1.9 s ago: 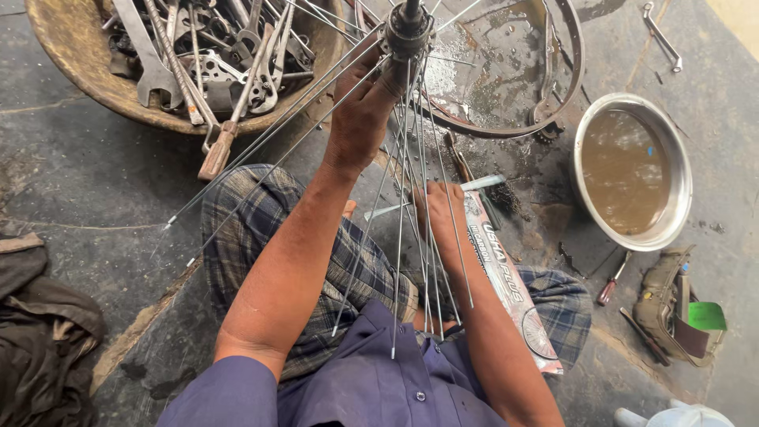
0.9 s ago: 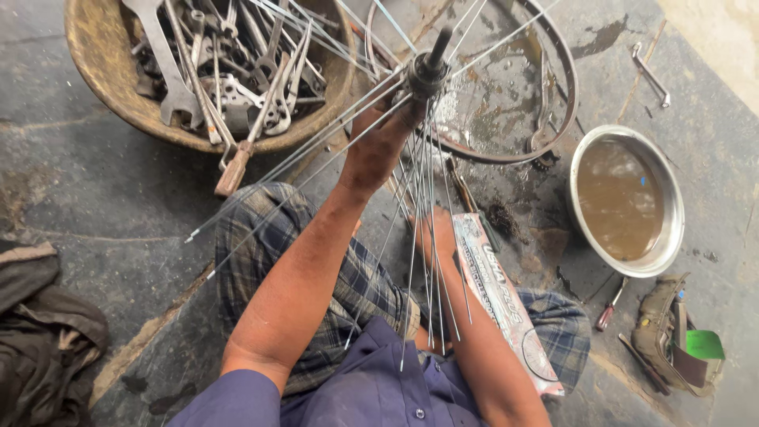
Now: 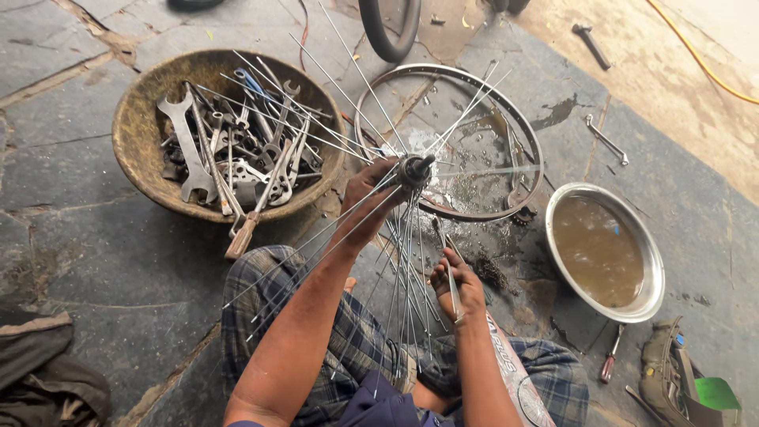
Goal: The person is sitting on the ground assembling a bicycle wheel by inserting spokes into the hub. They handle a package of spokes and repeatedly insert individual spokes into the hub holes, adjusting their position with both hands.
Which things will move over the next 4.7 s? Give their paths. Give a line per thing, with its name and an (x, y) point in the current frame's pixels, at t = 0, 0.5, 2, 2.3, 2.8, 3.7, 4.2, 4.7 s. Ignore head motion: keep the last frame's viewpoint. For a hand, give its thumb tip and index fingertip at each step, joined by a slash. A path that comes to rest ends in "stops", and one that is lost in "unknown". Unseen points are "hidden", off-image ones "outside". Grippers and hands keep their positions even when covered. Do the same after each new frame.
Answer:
bicycle wheel hub with spokes: (414, 171) (415, 171) (434, 188) (435, 188) (438, 192) (443, 195) (450, 201) (453, 203)
pair of steel spokes: (452, 282) (490, 251) (608, 238) (613, 237) (613, 227) (609, 218) (601, 196) (606, 208)
left hand: (413, 188)/(411, 164) (418, 189)/(411, 173) (433, 201)/(425, 190) (434, 201)/(426, 191) (436, 204)/(428, 193) (442, 209)/(433, 198) (450, 213)/(439, 204) (453, 212)/(441, 206)
right hand: (451, 266)/(448, 251) (483, 247)/(474, 249) (554, 226)/(546, 217) (560, 225)/(549, 217) (553, 219)/(544, 213) (561, 212)/(550, 208) (542, 196)/(536, 193) (545, 202)/(541, 199)

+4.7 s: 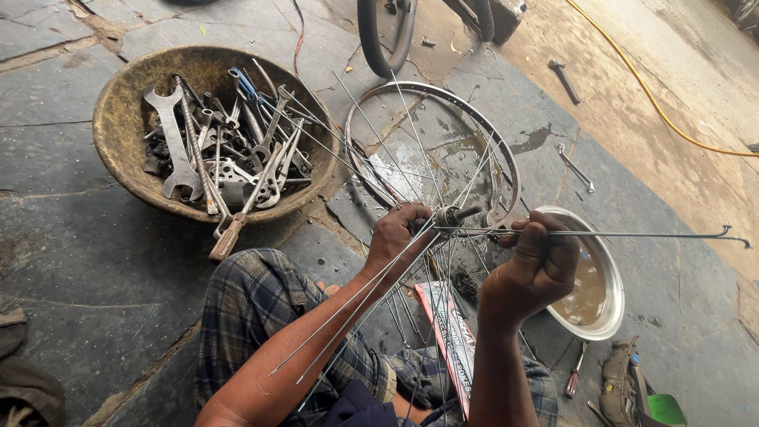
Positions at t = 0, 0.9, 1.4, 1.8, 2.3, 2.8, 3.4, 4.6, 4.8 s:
bicycle wheel hub with spokes: (446, 221) (442, 217) (444, 218) (453, 229) (457, 231) (447, 230) (446, 233) (455, 238) (455, 238)
pair of steel spokes: (593, 234) (576, 233) (585, 218) (576, 168) (567, 169) (512, 204) (501, 214) hidden hidden
left hand: (446, 229)/(433, 223) (443, 228)/(431, 222) (447, 236)/(435, 226) (445, 241)/(442, 221) (430, 228)/(436, 208) (426, 223)/(432, 203) (428, 221)/(429, 201) (436, 255)/(451, 241) (435, 253)/(446, 239)
right hand: (537, 225)/(533, 221) (506, 226)/(511, 221) (521, 214)/(524, 211) (516, 191)/(518, 187) (503, 198)/(506, 190) (464, 226)/(468, 210) (465, 232)/(458, 214) (476, 224)/(469, 222) (479, 229)/(474, 225)

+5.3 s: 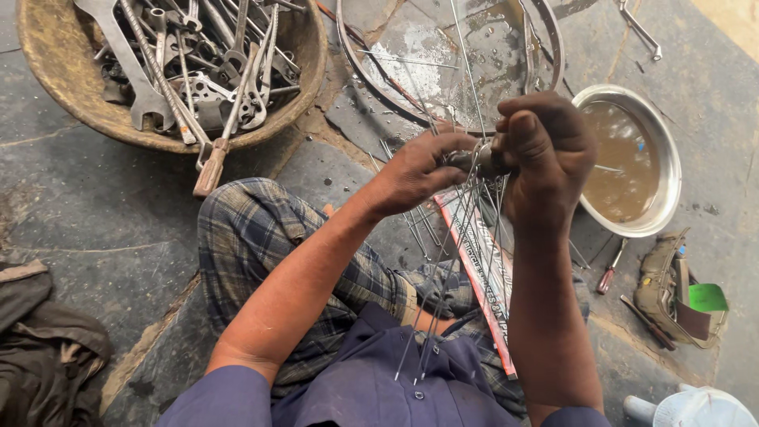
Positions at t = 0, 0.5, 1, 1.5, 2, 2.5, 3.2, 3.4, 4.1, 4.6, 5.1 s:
bicycle wheel hub with spokes: (489, 158) (484, 137) (445, 106) (423, 86) (410, 77) (421, 92) (417, 91) (414, 82) (414, 76) (425, 90) (435, 99)
single steel spoke: hidden hidden hidden hidden hidden hidden hidden (442, 193) (606, 229) (631, 271) (580, 231)
red and white spoke package: (485, 279) (485, 279) (485, 279) (485, 279) (527, 304) (516, 301) (541, 323) stops
left hand: (463, 179)/(475, 157) (458, 157)/(461, 131) (423, 123)/(427, 98) (410, 116)/(414, 88) (402, 107)/(406, 85) (410, 120)/(416, 94) (408, 117)/(413, 90) (407, 113)/(409, 86) (405, 104)/(408, 85) (411, 116)/(416, 90) (420, 125)/(423, 94)
right hand: (515, 120)/(506, 115) (564, 110)/(563, 101) (523, 167)/(520, 166) (537, 192)/(530, 191) (425, 211)/(435, 206) (407, 212)/(411, 205) (414, 195)/(418, 195) (430, 189)/(435, 190) (609, 210)/(594, 204) (579, 231)/(567, 212) (520, 192)/(511, 180)

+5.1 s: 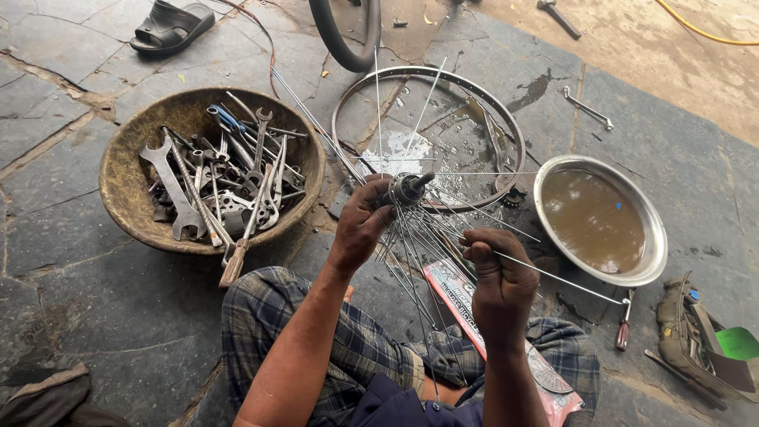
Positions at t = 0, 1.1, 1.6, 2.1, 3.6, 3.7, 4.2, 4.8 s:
bicycle wheel hub with spokes: (406, 190) (407, 192) (414, 194) (417, 195) (410, 187) (416, 191) (413, 182) (502, 200)
left hand: (398, 210)/(397, 188) (398, 213)/(401, 192) (404, 214)/(403, 192) (406, 212)/(406, 190) (402, 204)/(402, 187) (403, 206)/(404, 188) (405, 201)/(406, 185) (439, 268)/(455, 223)
right hand: (473, 244)/(466, 237) (439, 247)/(454, 219) (457, 227)/(466, 206) (456, 217)/(449, 192) (439, 242)/(427, 214) (424, 250)/(412, 224) (439, 239)/(434, 229) (553, 224)/(543, 200)

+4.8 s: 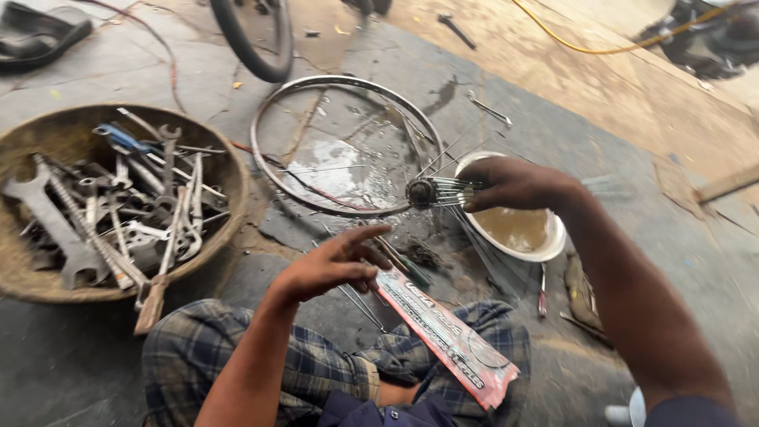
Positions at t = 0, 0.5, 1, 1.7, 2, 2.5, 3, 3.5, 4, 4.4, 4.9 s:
bicycle wheel hub with spokes: (421, 192) (418, 228) (400, 223) (344, 236) (316, 228) (311, 227) (341, 220) (431, 193) (366, 218) (326, 204) (324, 220)
left hand: (370, 265)/(380, 219) (379, 244)/(379, 203) (397, 253)/(386, 209) (372, 240)/(365, 221) (315, 203)/(312, 196) (262, 204)/(271, 192) (288, 197)/(298, 180) (430, 106)/(434, 118) (339, 148)/(349, 153) (268, 141)/(285, 146) (257, 158)/(277, 154)
right hand: (467, 209)/(456, 188) (458, 230)/(443, 207) (437, 222)/(433, 216) (360, 230)/(350, 217) (356, 254)/(354, 225) (309, 278)/(332, 231) (370, 244)/(368, 234) (456, 285)/(449, 270) (496, 274)/(490, 253) (502, 279)/(480, 276) (374, 298)/(382, 272)

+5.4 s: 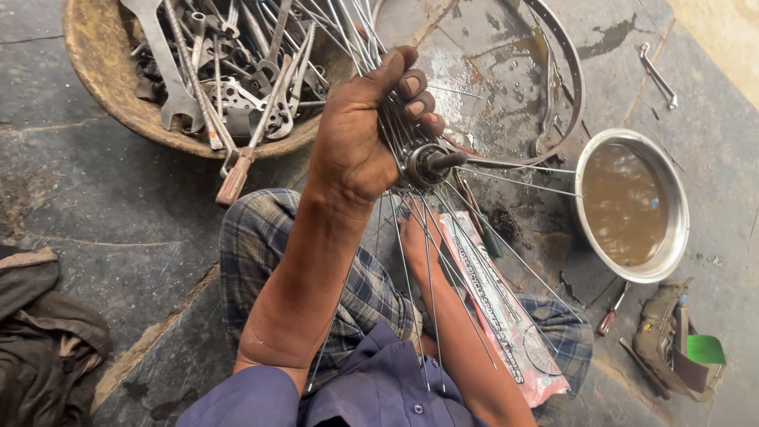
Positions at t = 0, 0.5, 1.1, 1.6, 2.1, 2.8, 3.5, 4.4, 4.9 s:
bicycle wheel hub with spokes: (427, 165) (425, 176) (434, 170) (434, 174) (437, 170) (434, 163) (435, 167) (441, 178) (443, 184)
small bunch of steel spokes: (413, 221) (435, 217) (673, 298) (687, 270) (643, 232) (606, 250) (611, 219) (502, 180) (728, 306)
left hand: (384, 56)/(408, 60) (384, 65)/(406, 69) (389, 67)/(406, 65) (391, 75)/(406, 74) (390, 70)/(406, 70) (375, 69)/(393, 68) (375, 68)/(386, 76) (395, 80)/(409, 81) (400, 83)/(416, 86)
right hand: (401, 222)/(414, 204) (434, 202)/(437, 199) (658, 287)/(675, 265) (656, 252)/(639, 239) (572, 210)/(551, 195) (533, 216)/(520, 204) (539, 191)/(522, 183) (475, 192)/(477, 191) (744, 322)/(690, 281)

